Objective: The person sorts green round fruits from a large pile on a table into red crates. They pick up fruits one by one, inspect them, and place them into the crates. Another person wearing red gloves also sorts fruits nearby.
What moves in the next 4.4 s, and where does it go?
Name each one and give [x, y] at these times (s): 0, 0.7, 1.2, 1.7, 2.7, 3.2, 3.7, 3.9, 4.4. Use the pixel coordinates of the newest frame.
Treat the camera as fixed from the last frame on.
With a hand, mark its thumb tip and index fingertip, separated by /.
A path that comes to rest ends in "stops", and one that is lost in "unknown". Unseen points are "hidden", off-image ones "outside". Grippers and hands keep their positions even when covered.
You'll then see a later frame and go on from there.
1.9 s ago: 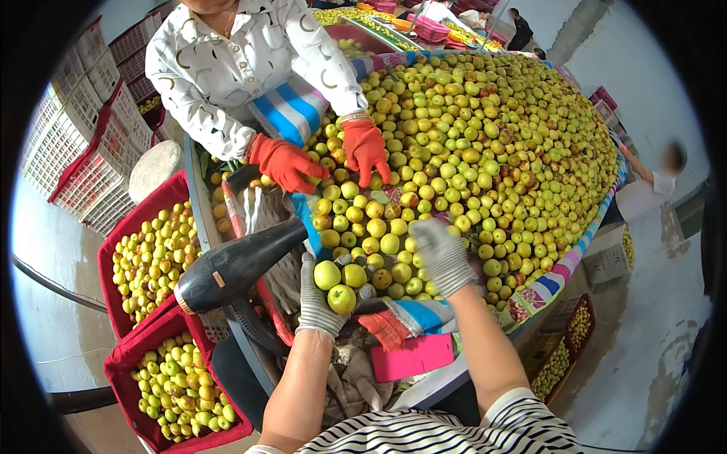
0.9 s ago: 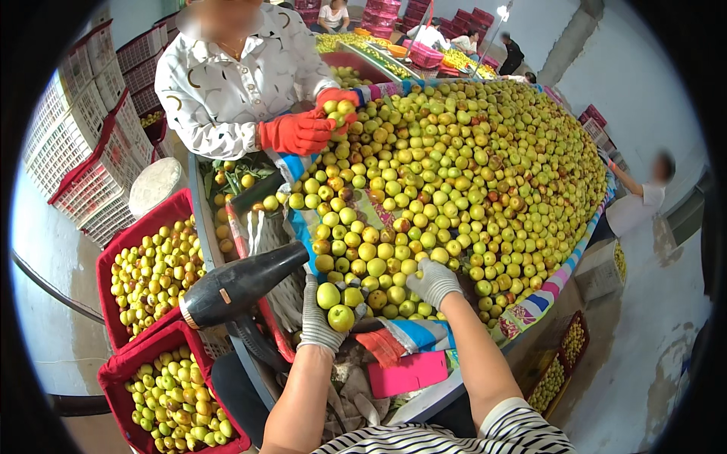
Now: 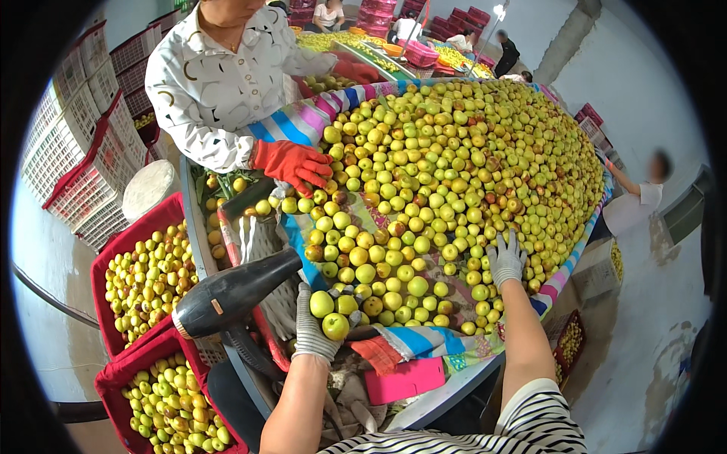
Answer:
handful of green fruits: [333, 312] [336, 313] [339, 316] [338, 317] [344, 318] [327, 311] [324, 312] [321, 311] [320, 320]
round green fruit: hidden hidden [429, 197] [397, 232] [355, 292] [336, 283] [331, 283] [328, 282] [330, 288]
large yellow-green fruit: hidden hidden hidden hidden [446, 201] [382, 250] [360, 293] [356, 290] [357, 297]
left hand: [300, 283]/[334, 291] [300, 281]/[336, 287] [305, 284]/[341, 293] [305, 285]/[338, 291] [308, 285]/[347, 278] [292, 286]/[334, 275] [292, 285]/[333, 273] [288, 289]/[327, 270] [291, 302]/[323, 271]
right hand: [487, 246]/[501, 232] [355, 261]/[362, 230] [425, 197]/[427, 189] [394, 233]/[404, 221] [439, 204]/[448, 187] [380, 259]/[377, 240] [360, 307]/[358, 273] [408, 283]/[411, 250] [434, 284]/[453, 256]

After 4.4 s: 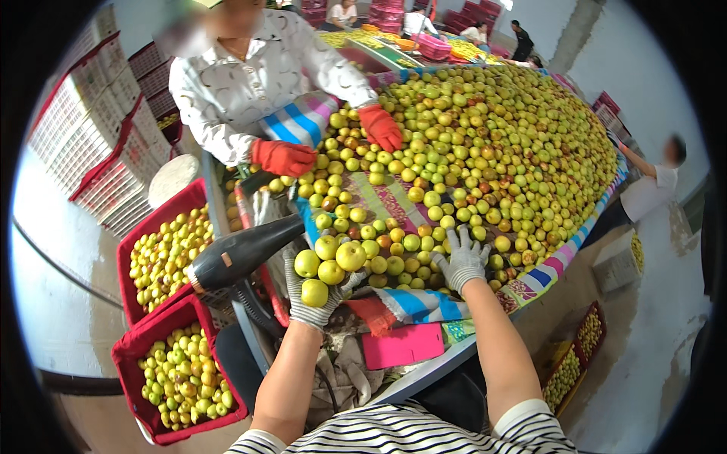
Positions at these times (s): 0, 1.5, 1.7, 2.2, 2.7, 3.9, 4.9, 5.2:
left hand: [290, 256]/[322, 233] [175, 397]/[184, 383] [179, 386]/[185, 374] [464, 441]/[475, 416] [507, 360]/[519, 341] [199, 229]/[208, 232] [249, 324]/[241, 314] [246, 328]/[237, 316]
right hand: [436, 255]/[455, 229] [428, 250]/[430, 227] [427, 252]/[430, 228] [427, 251]/[430, 228] [414, 254]/[417, 230] [425, 252]/[429, 231] [418, 250]/[421, 229] [414, 252]/[417, 230]

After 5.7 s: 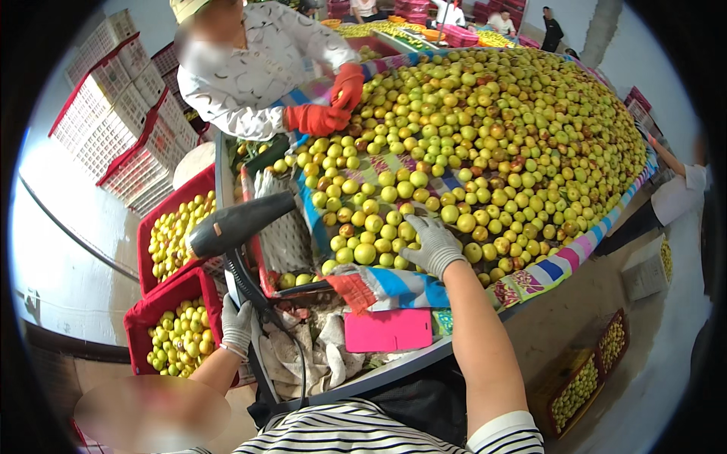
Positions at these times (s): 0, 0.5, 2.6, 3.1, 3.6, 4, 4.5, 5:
left hand: [246, 304]/[239, 294] [247, 306]/[240, 295] [237, 300]/[228, 296] [238, 315]/[221, 309] [239, 320]/[220, 314] [240, 315]/[227, 312] stops
right hand: [403, 252]/[411, 215] [403, 257]/[406, 216] [380, 263]/[379, 223] [368, 278]/[363, 241] [388, 280]/[376, 248] [509, 332]/[500, 327] [531, 334]/[525, 333] [556, 343]/[554, 342]

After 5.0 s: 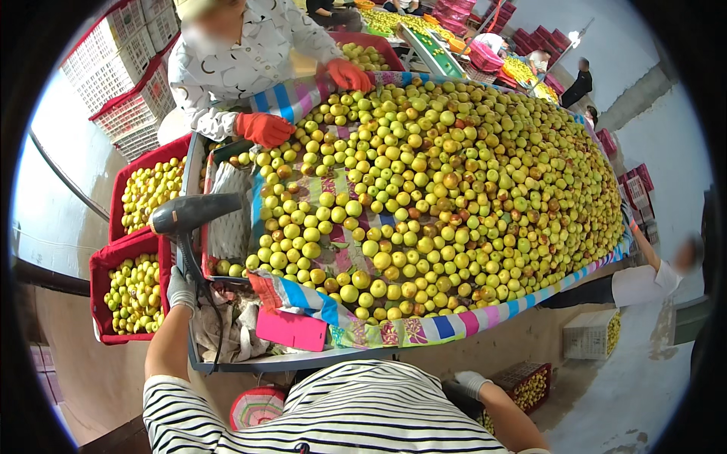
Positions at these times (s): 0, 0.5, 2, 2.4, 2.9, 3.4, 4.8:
small yellow fruit: hidden hidden [377, 253] [358, 269] [304, 278] [309, 374] hidden
left hand: [187, 276]/[177, 270] [189, 272]/[180, 269] [311, 254]/[314, 239] [340, 259]/[336, 249] [316, 274]/[316, 270] [326, 372]/[329, 364] [306, 392]/[300, 387]
right hand: [447, 385]/[448, 383] [433, 395]/[436, 400] [373, 260]/[382, 245] [353, 277]/[359, 260] [475, 224]/[490, 200] [413, 348]/[405, 333] [428, 370]/[426, 370]

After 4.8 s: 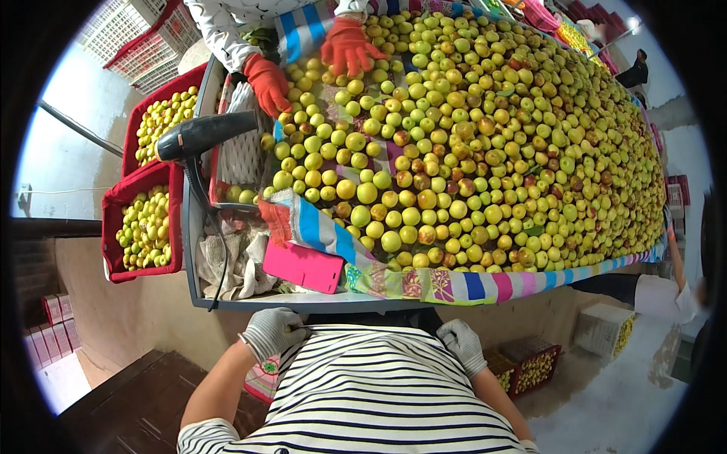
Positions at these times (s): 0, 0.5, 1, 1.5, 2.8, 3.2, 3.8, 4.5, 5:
left hand: [309, 338]/[303, 331] [343, 321]/[339, 318] [361, 212]/[365, 199] [377, 220]/[377, 215] [197, 113]/[212, 99] [453, 263]/[471, 236] [432, 196]/[436, 166] [421, 162]/[429, 149] [396, 154]/[393, 139]
right hand: [446, 330]/[444, 330] [474, 333]/[473, 331] [523, 293]/[523, 288] [529, 229]/[556, 209] [466, 213]/[473, 178] [476, 222]/[481, 186] [540, 204]/[555, 182] [529, 191]/[547, 175] [490, 194]/[506, 163]

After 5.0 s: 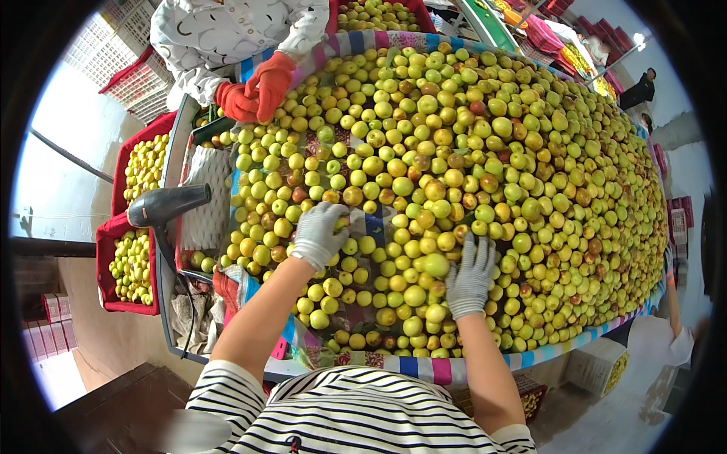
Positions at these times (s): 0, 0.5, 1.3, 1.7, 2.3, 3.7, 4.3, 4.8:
small yellow-green fruit: [342, 224] [299, 303] [307, 304] [307, 308] [329, 333] hidden hidden hidden
small green fruit: hidden hidden hidden hidden hidden [471, 318] [443, 331] [415, 354]
left hand: [345, 228]/[343, 210] [306, 307]/[301, 291] [314, 308]/[305, 292] [316, 303]/[310, 297] [328, 303]/[345, 306] [386, 346]/[409, 331] [293, 219]/[294, 193] [370, 224]/[382, 203]
right hand: [451, 266]/[471, 234] [351, 259]/[346, 225] [409, 178]/[412, 161] [403, 210]/[401, 200] [341, 285]/[331, 260] [463, 323]/[480, 297] [428, 324]/[444, 303] [403, 346]/[411, 330]

